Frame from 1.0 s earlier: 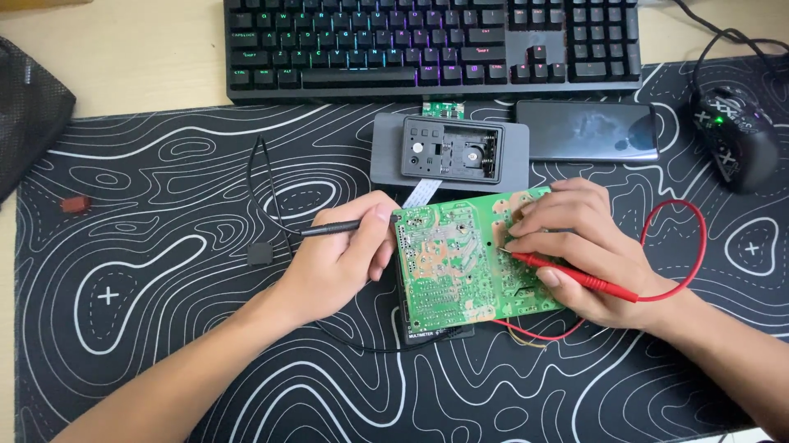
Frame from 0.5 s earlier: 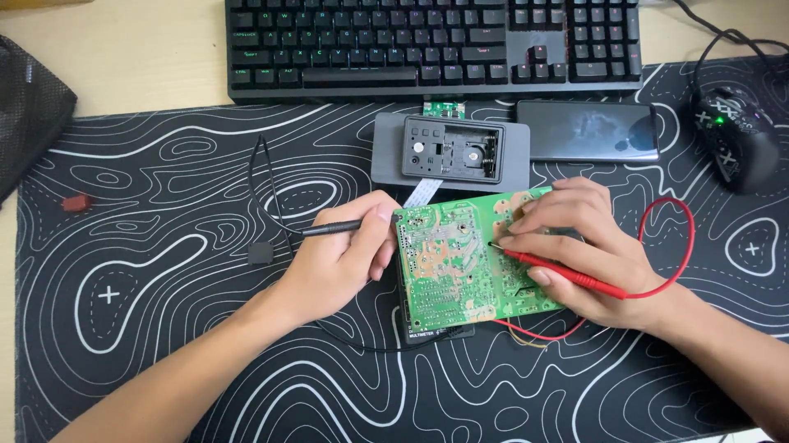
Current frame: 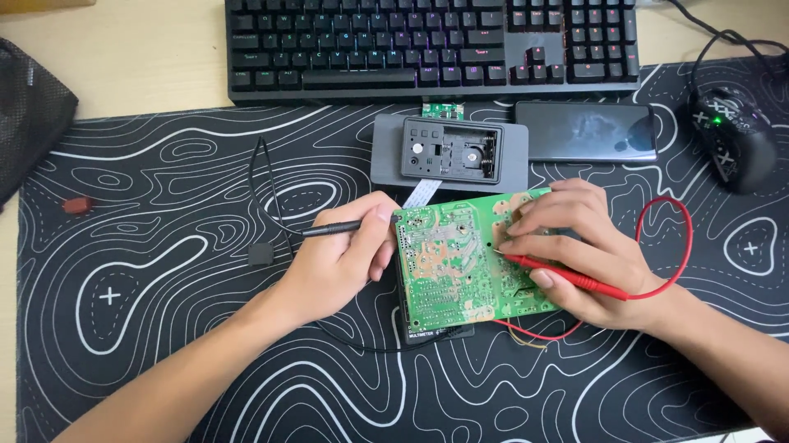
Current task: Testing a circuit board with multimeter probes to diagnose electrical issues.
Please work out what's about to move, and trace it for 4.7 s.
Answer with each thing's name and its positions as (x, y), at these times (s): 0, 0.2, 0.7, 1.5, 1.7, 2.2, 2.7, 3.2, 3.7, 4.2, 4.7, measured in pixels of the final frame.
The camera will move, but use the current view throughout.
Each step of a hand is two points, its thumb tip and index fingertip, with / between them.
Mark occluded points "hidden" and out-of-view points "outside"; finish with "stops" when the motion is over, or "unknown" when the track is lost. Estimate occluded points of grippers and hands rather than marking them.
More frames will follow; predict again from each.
red multimeter probe: (568, 276) (573, 280) (585, 280) (587, 281) (584, 280) (584, 281) (584, 279) (583, 285) (582, 282) (592, 290) (597, 295)
right hand: (538, 272)/(507, 252) (544, 277)/(510, 256) (554, 273)/(519, 258) (555, 273)/(522, 260) (552, 275)/(517, 258) (552, 275)/(518, 258) (552, 271)/(519, 255) (555, 280)/(518, 263) (551, 275)/(517, 260) (563, 281)/(525, 274) (566, 288)/(527, 279)

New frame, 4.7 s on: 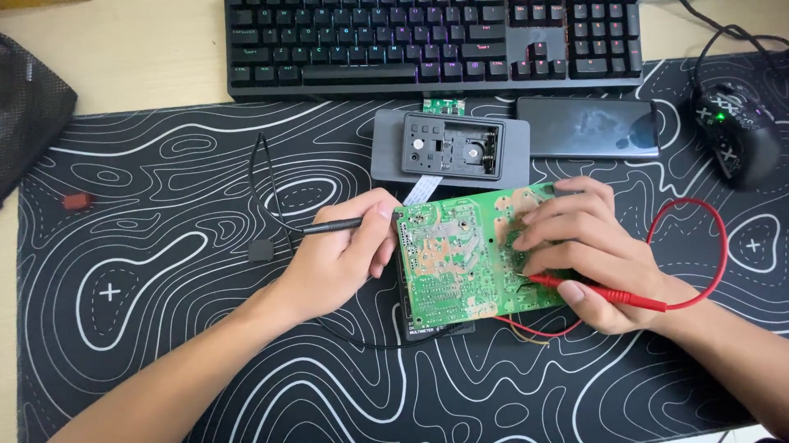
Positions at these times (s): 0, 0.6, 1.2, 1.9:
red multimeter probe: (599, 292) (600, 300) (579, 298) (563, 285)
right hand: (568, 284)/(529, 276) (567, 294)/(531, 288) (550, 295)/(508, 275) (531, 281)/(497, 257)

